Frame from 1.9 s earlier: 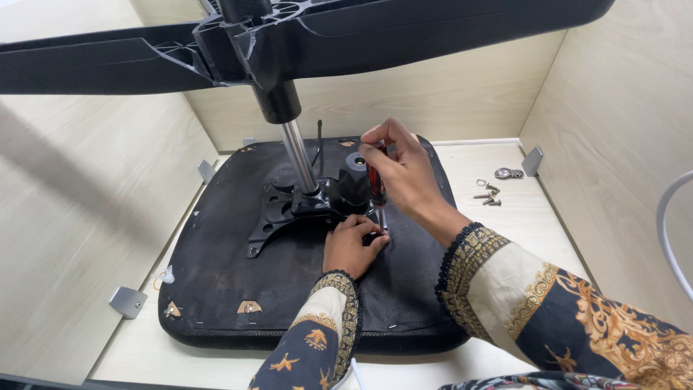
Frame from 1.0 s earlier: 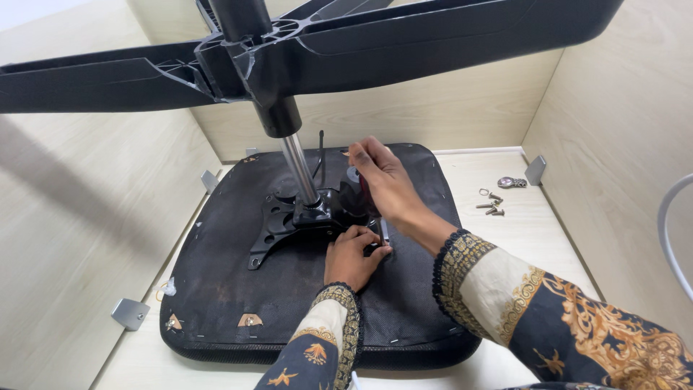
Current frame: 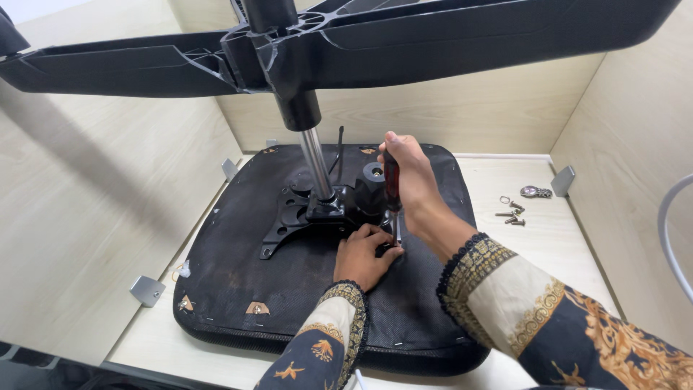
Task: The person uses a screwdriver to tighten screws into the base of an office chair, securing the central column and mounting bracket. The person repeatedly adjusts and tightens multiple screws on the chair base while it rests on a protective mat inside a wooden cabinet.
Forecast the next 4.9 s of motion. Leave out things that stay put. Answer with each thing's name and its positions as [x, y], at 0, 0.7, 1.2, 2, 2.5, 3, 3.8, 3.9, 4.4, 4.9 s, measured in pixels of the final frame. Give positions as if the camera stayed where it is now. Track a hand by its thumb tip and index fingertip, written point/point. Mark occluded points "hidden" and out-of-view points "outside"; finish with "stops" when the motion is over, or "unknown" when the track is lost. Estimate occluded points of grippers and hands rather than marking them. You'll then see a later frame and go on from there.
red and black screwdriver: [393, 195] [403, 196] [379, 201] [385, 218] [379, 201] [404, 211] [442, 193] [431, 206] [433, 222] [415, 214]
left hand: [402, 251]/[391, 243] [402, 252]/[391, 245] [397, 252]/[389, 243] [396, 257]/[394, 245] [396, 257]/[386, 242] [396, 259]/[386, 246] [394, 254]/[383, 241] [394, 255]/[382, 241] [357, 228]/[307, 217] [370, 215]/[315, 194]
right hand: [391, 133]/[384, 152] [400, 134]/[401, 175] [367, 152]/[358, 179] [359, 179]/[374, 203] [348, 167]/[359, 187] [390, 160]/[401, 181] [443, 156]/[450, 170] [418, 178]/[433, 184] [429, 238]/[441, 224] [406, 227]/[428, 220]

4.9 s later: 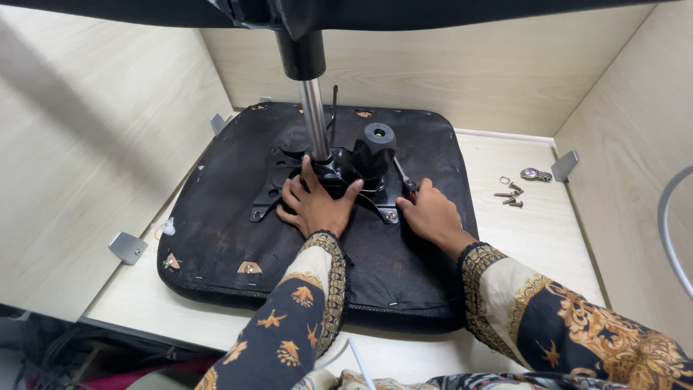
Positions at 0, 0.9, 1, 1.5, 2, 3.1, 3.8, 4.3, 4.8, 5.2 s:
red and black screwdriver: [408, 186] [406, 183] [408, 182] [410, 182] [418, 181] [417, 184] [425, 189] [401, 197] [243, 238] [151, 239]
chair base with column and mounting bracket: [311, 95] [303, 105] [302, 105] [307, 104] [314, 95] [311, 95] [311, 99] [289, 93] stops
left hand: [362, 184]/[306, 157] [351, 185]/[302, 163] [351, 181]/[301, 163] [350, 183]/[304, 157] [354, 174]/[313, 144] [353, 175]/[306, 145] [357, 182]/[302, 155] [309, 218]/[273, 199] [181, 256]/[137, 248] [171, 255]/[142, 250]
right hand: [398, 198]/[421, 193] [402, 188]/[417, 192] [404, 188]/[417, 195] [406, 187]/[415, 196] [408, 197]/[421, 209] [409, 201]/[419, 207] [411, 211]/[422, 203] [395, 215]/[421, 205] [252, 249]/[253, 226] [154, 244]/[160, 219]

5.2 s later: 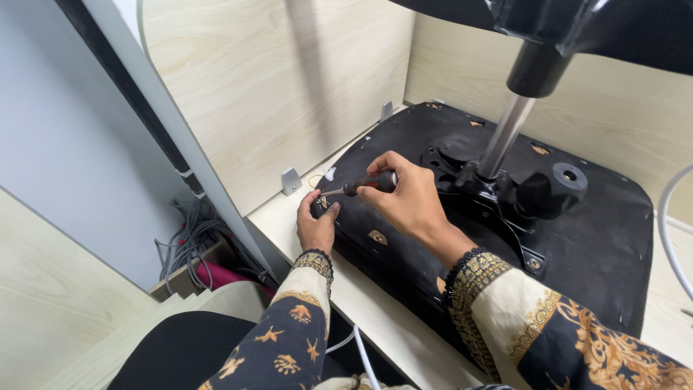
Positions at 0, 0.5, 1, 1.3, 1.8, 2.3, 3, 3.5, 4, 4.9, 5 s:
red and black screwdriver: [363, 185] [352, 175] [348, 167] [345, 166] [339, 160] [331, 155] [327, 147] [324, 145] [322, 142] [341, 148] [343, 148]
right hand: [364, 190]/[374, 174] [346, 171]/[365, 152] [334, 160]/[359, 148] [331, 160]/[356, 147] [328, 151]/[356, 121] [330, 142]/[320, 108] [325, 116]/[318, 97] [321, 116]/[320, 91] [322, 118]/[315, 105] [342, 123]/[340, 114] [350, 121]/[340, 114]

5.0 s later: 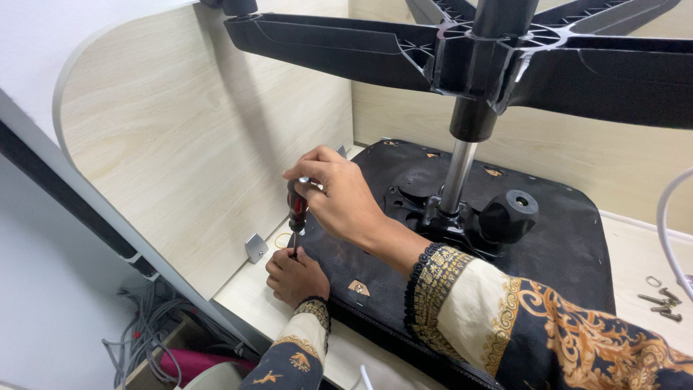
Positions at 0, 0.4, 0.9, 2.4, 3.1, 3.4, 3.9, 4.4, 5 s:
right hand: [299, 184]/[287, 178] [288, 189]/[300, 173] [301, 185]/[304, 174] [291, 197]/[285, 179] [284, 189]/[273, 174] [291, 187]/[290, 170] [277, 210]/[278, 188] [284, 200]/[273, 173] [287, 204]/[300, 182]

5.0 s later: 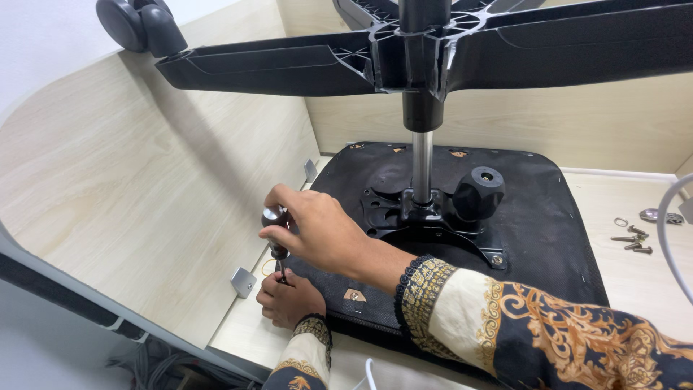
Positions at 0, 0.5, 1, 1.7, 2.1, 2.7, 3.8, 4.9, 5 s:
left hand: [289, 272]/[281, 278] [290, 272]/[283, 277] [291, 272]/[282, 277] [292, 271]/[282, 276] [292, 272]/[283, 276] [293, 271]/[282, 277] [300, 268]/[285, 275] [313, 268]/[281, 277] [313, 269]/[280, 281]
right hand: [262, 232]/[271, 208] [269, 227]/[259, 200] [276, 224]/[261, 209] [261, 234]/[261, 223] [270, 227]/[258, 209] [247, 236]/[253, 213] [255, 248]/[260, 222] [249, 255]/[255, 226] [251, 255]/[249, 229]

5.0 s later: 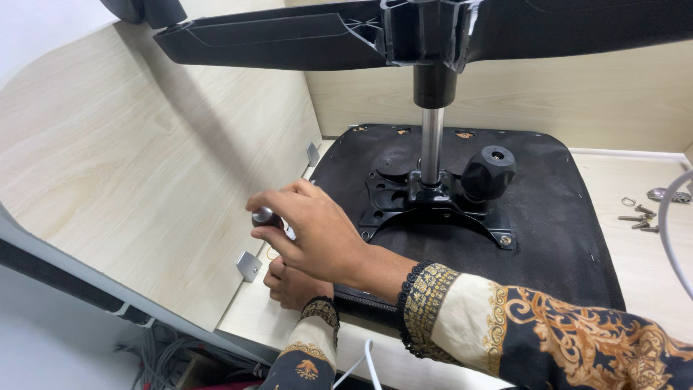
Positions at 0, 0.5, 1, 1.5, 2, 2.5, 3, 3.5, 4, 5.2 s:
red and black screwdriver: [272, 225] [279, 227] [268, 225] [282, 226] [283, 220] [286, 222] [286, 224] [281, 226] [297, 225] [362, 243]
left hand: [316, 251]/[283, 263] [295, 252]/[285, 258] [316, 250]/[283, 260] [297, 252]/[287, 257] [298, 252]/[288, 259] [298, 253]/[286, 258] [296, 252]/[288, 259] [295, 252]/[284, 257] [294, 252]/[286, 257] [288, 253]/[286, 263]
right hand: [253, 236]/[250, 210] [266, 214]/[252, 197] [265, 224]/[246, 210] [259, 223]/[276, 199] [259, 221]/[264, 197] [271, 216]/[268, 205] [280, 219]/[267, 204] [271, 227]/[258, 215] [281, 226]/[285, 207] [373, 259]/[385, 240]

